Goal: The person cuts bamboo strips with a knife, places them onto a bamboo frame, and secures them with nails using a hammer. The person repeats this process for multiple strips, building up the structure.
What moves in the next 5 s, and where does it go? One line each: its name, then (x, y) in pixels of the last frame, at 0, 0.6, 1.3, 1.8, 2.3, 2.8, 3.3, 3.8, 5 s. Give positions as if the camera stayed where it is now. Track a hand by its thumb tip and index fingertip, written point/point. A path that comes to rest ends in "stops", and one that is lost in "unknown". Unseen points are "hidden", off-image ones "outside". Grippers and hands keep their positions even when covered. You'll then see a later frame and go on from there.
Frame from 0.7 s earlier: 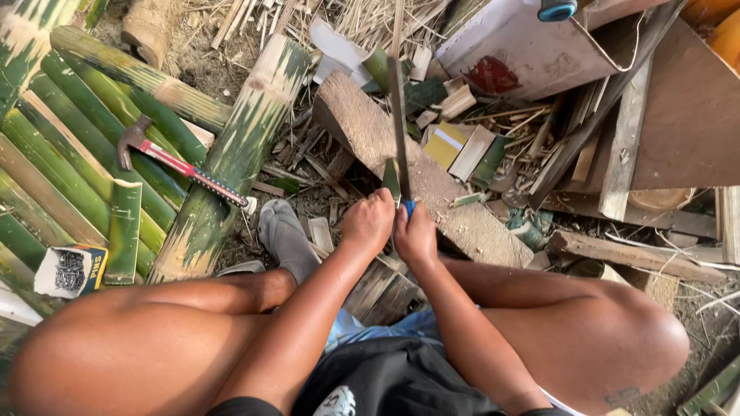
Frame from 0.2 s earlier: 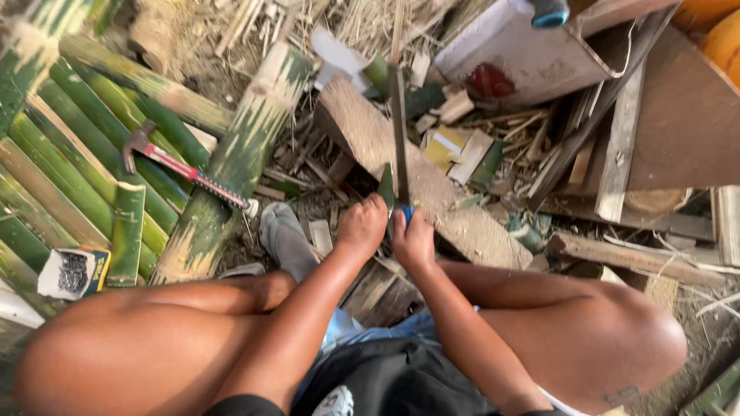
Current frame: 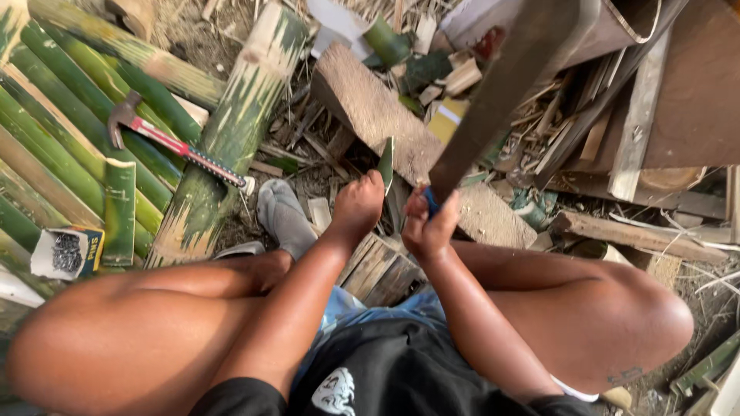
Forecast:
machete with blue handle: (491, 102) (394, 150) (408, 116) (425, 111) (381, 143) (402, 141) (265, 79) (242, 81) (249, 38)
small pointed green bamboo piece: (385, 168) (378, 177) (382, 158) (380, 163) (375, 167) (307, 114) (184, 123) (194, 132) (185, 128)
left hand: (371, 188)/(369, 183) (366, 188)/(363, 187) (370, 184)/(369, 180) (366, 186)/(366, 181) (365, 187)/(362, 182) (280, 126)/(279, 115) (219, 132)/(178, 144) (210, 154)/(199, 137) (199, 152)/(189, 137)
right hand: (411, 197)/(418, 195) (393, 196)/(406, 195) (402, 191)/(411, 187) (402, 200)/(408, 193) (394, 194)/(404, 193) (399, 198)/(413, 182) (308, 116)/(313, 105) (271, 68)/(274, 62) (259, 47)/(261, 35)

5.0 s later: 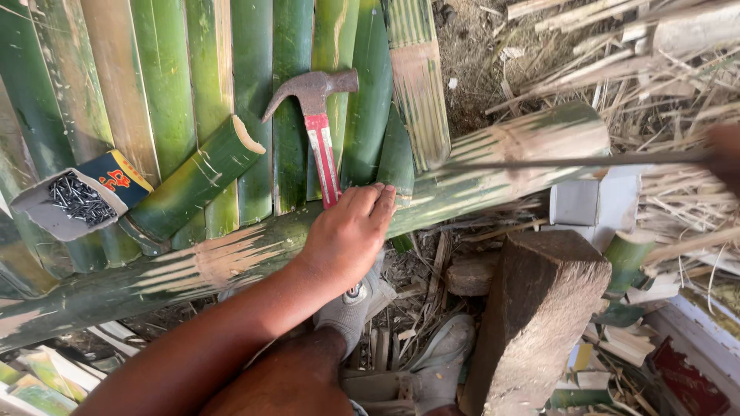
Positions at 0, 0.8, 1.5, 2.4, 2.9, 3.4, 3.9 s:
machete with blue handle: (601, 161) (562, 361) (561, 360) outside (588, 344) (665, 398) (584, 324)
small pointed green bamboo piece: (397, 162) (542, 286) (544, 318) (553, 324) (538, 297) (543, 297) (553, 282)
left hand: (377, 213)/(387, 183) (518, 292)/(518, 273) (531, 296)/(533, 290) (539, 300)/(536, 295) (522, 276)/(525, 277) (535, 278)/(536, 273) (535, 272)/(531, 267)
right hand: (595, 190)/(617, 184) outside/(499, 412) outside outside (526, 402)/(520, 399) outside (513, 383)/(510, 384)

